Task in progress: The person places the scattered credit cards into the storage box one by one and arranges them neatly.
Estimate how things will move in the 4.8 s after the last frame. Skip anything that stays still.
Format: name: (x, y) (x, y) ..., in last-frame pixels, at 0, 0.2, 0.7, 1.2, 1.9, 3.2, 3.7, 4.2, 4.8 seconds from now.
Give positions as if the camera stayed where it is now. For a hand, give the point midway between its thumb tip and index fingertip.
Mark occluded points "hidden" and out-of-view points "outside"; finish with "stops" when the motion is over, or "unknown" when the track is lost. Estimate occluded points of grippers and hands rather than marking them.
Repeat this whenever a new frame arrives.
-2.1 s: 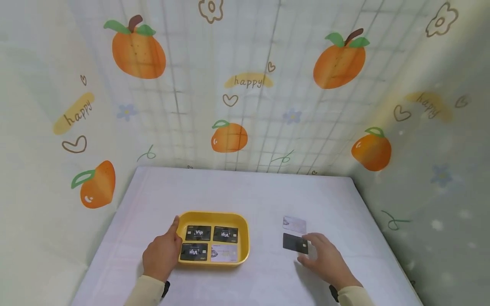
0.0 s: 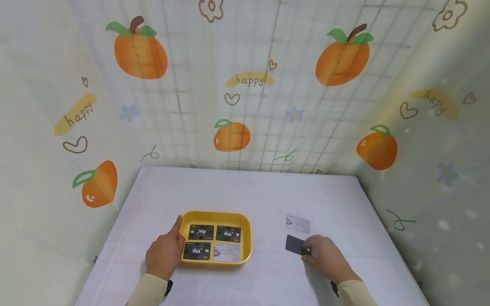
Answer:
plain black credit card: (299, 246) (298, 246) (298, 248) (284, 230) (225, 228) (196, 234) (200, 234) stops
right hand: (315, 249) (315, 248) (315, 242) (300, 229) (242, 226) (217, 229) (233, 220) (288, 216) (309, 226)

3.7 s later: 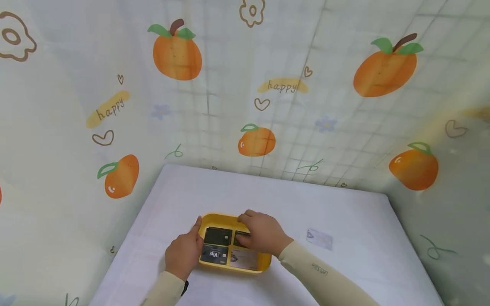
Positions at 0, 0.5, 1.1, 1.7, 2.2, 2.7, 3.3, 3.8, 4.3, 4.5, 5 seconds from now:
pale lavender credit card: (320, 239) (320, 239) (320, 239) (323, 238) (323, 238) (322, 239) (324, 242) (318, 232) (284, 217) (268, 219) (244, 235)
right hand: (254, 227) (311, 229) (332, 241) (339, 238) (340, 238) (340, 239) (343, 241) (337, 231) (304, 217) (289, 218) (263, 231)

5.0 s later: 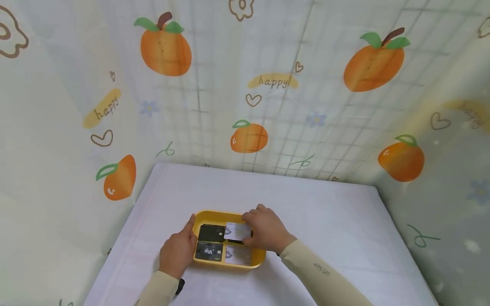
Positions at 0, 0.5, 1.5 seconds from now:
pale lavender credit card: (238, 232) (238, 241) (239, 244)

